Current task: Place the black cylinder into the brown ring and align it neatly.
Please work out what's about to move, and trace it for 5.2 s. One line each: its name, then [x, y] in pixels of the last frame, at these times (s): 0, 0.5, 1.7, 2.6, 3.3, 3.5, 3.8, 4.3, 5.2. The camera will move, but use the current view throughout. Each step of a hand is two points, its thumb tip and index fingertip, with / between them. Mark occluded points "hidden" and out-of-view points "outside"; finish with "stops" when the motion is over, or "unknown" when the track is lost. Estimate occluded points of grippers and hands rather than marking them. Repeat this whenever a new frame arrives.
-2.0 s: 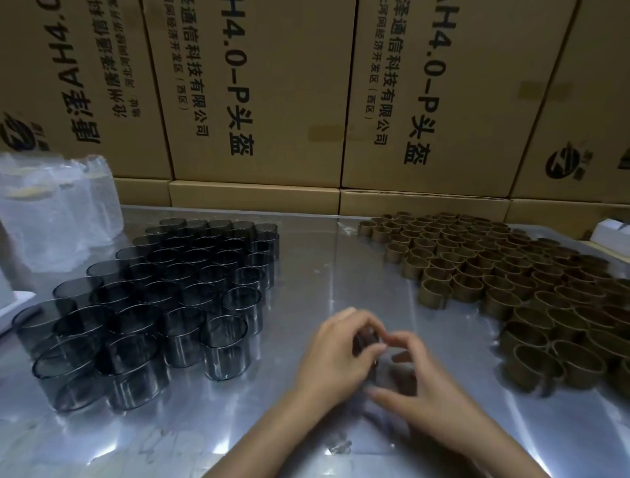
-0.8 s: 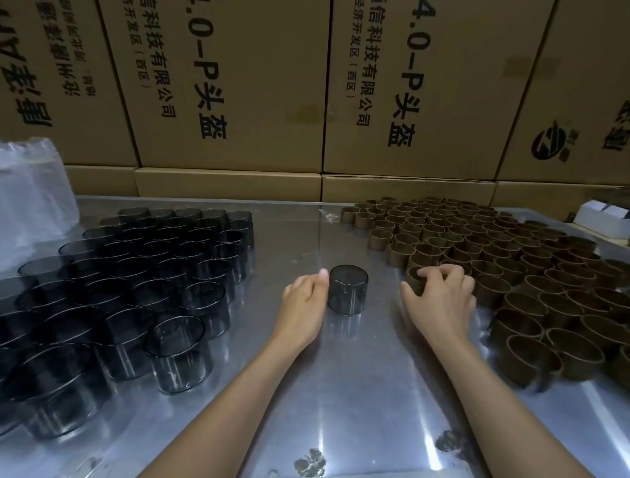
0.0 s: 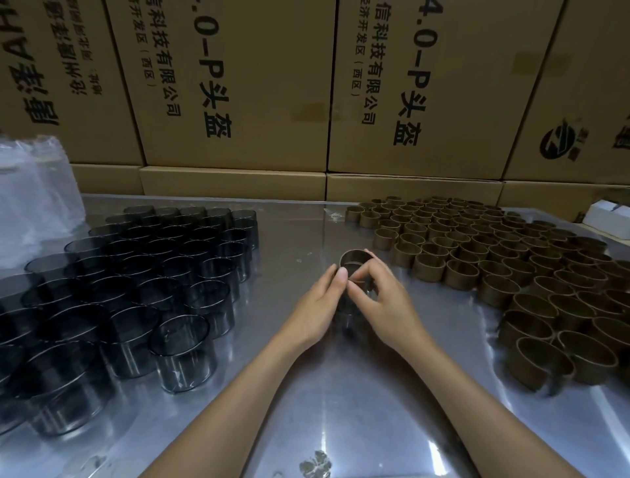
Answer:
black translucent cylinder cup: [354, 293] [352, 292] [352, 293] [356, 283] [362, 279] [358, 306] [359, 312] [356, 299] [293, 228]
brown split ring: [356, 266] [352, 275] [353, 273] [358, 273] [364, 281] [359, 291] [360, 297] [353, 295] [293, 228]
left hand: [344, 267]/[346, 261] [338, 271]/[346, 264] [338, 266]/[352, 267] [349, 265]/[356, 290] [340, 272]/[368, 275] [329, 242]/[362, 288] [331, 250]/[357, 294] [373, 301]/[356, 279] [301, 230]/[278, 221]
right hand: [345, 282]/[349, 286] [362, 281]/[355, 263] [367, 265]/[350, 267] [369, 269]/[347, 276] [390, 268]/[344, 266] [373, 248]/[351, 285] [375, 251]/[358, 287] [369, 259]/[362, 285] [342, 274]/[344, 276]

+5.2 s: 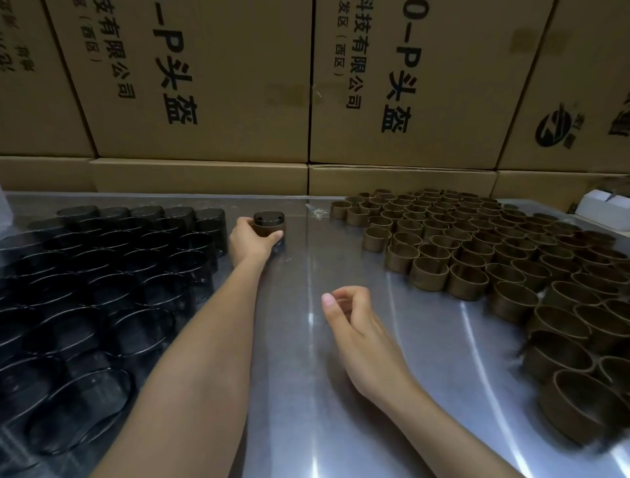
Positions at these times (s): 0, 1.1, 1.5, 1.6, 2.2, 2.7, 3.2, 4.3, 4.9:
black translucent cylinder cup: [146, 347] [146, 347] [215, 312] [235, 301] [339, 306] [341, 321] [341, 334] [343, 333] [346, 320]
brown split ring: [429, 274] [429, 274] [429, 274] [429, 274] [429, 274] [434, 275] [356, 304] [348, 297] [345, 301]
right hand: [327, 293]/[330, 293] [137, 446]/[113, 374] unknown

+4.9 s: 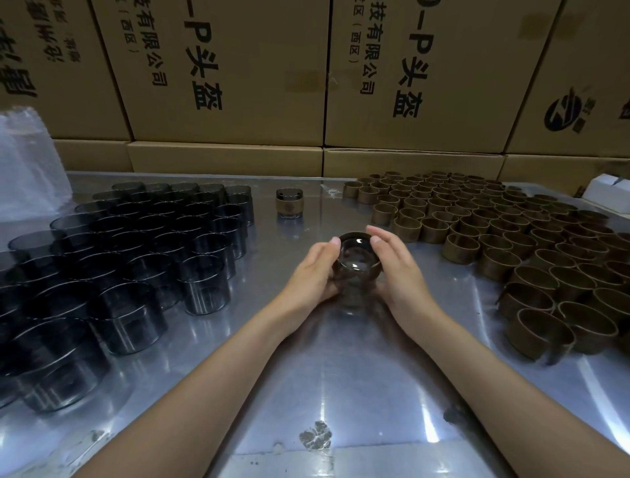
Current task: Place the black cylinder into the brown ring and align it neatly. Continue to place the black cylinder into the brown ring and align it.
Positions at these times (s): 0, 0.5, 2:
black translucent cylinder cup: [355, 266] [361, 258] [339, 241]
brown split ring: [355, 253] [362, 249] [339, 239]
left hand: [338, 238]/[347, 248] [354, 240]/[358, 264] [343, 249]/[338, 231]
right hand: [369, 237]/[362, 227] [372, 246]/[347, 251] [346, 262]/[345, 247]

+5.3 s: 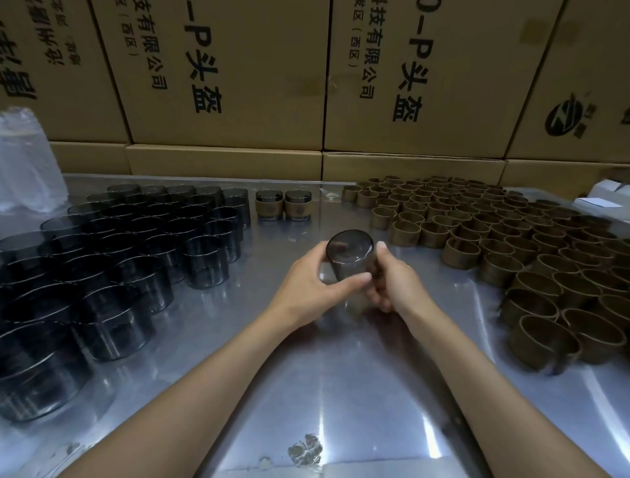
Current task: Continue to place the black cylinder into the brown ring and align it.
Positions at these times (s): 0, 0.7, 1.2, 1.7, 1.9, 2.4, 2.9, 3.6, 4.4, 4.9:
black translucent cylinder cup: [351, 256] [358, 281] [359, 282] [359, 282] [358, 279] [360, 283] [360, 283] [360, 276] [351, 273] [348, 272]
brown split ring: [405, 233] [405, 233] [405, 233] [392, 228] [409, 241] [376, 262] [362, 254] [361, 253] [351, 251] [349, 249]
left hand: [364, 279]/[352, 262] [374, 295]/[354, 273] [377, 295]/[355, 272] [377, 295]/[355, 275] [376, 294]/[354, 269] [379, 255]/[369, 252] [353, 245]/[360, 253] [350, 246]/[351, 257] [339, 247]/[347, 244] [337, 239]/[350, 237]
right hand: [377, 240]/[360, 275] [402, 243]/[415, 222] [395, 239]/[408, 237] [393, 243]/[395, 239] [393, 231]/[399, 254] [372, 210]/[373, 260] [361, 234]/[347, 246] [364, 229]/[357, 235] [350, 246]/[348, 235] [356, 243]/[350, 241]

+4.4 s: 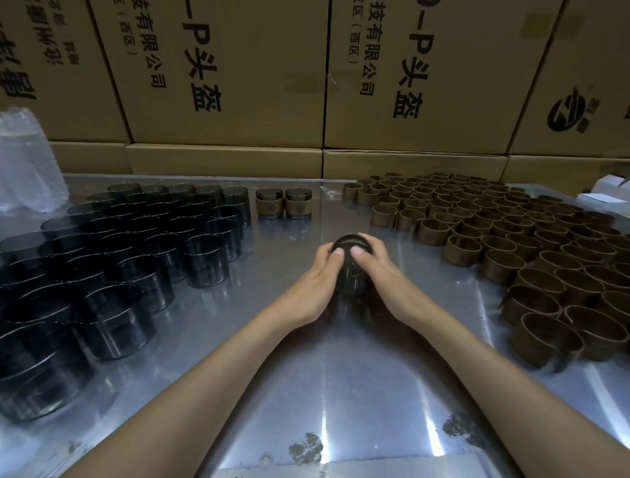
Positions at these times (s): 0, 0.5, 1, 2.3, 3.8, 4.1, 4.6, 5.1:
black translucent cylinder cup: [351, 271] [348, 270] [348, 262] [363, 260] [334, 205] [327, 204] stops
brown split ring: [351, 249] [349, 247] [348, 251] [363, 264] [338, 207] [331, 206] stops
left hand: [339, 245]/[347, 242] [337, 237]/[350, 235] [327, 242]/[340, 247] [332, 252]/[364, 258] [338, 210]/[332, 195] [331, 209]/[325, 193] [339, 251]/[332, 225] [259, 264]/[237, 231]
right hand: [350, 244]/[348, 233] [356, 241]/[350, 239] [363, 242]/[353, 236] [375, 256]/[339, 240] [348, 251]/[343, 240] [345, 252]/[340, 243] [348, 247]/[342, 244] [353, 246]/[346, 247]

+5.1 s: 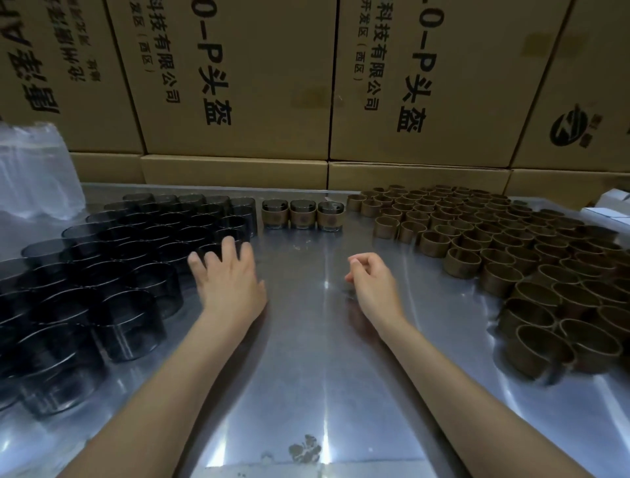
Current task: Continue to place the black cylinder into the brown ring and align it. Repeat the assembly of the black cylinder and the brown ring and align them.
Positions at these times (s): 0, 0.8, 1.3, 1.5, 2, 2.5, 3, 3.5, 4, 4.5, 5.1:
black translucent cylinder cup: [212, 266] [334, 274] [349, 278] [350, 279] [350, 279] [350, 279] [350, 279] [348, 278] [346, 278] [346, 275] [347, 267]
brown split ring: [462, 262] [462, 262] [462, 262] [462, 262] [461, 263] [397, 232] [356, 257] [348, 256] [347, 257] [346, 262] [347, 262]
left hand: [264, 273]/[244, 241] [321, 270]/[351, 250] [324, 286]/[334, 274] [325, 284]/[333, 270] [324, 285]/[330, 267] [323, 282]/[332, 267] [338, 253]/[356, 245] [336, 253]/[347, 260] [339, 253]/[347, 251] [331, 251]/[337, 257] [340, 262]/[347, 271]
right hand: [354, 257]/[347, 258] [315, 292]/[325, 259] [327, 276]/[348, 249] [364, 245]/[378, 230] [429, 276]/[437, 257] [385, 229]/[392, 214] [344, 240]/[347, 239] [345, 252]/[344, 240] [355, 247]/[345, 244] [355, 248]/[350, 255] [351, 244]/[344, 252]

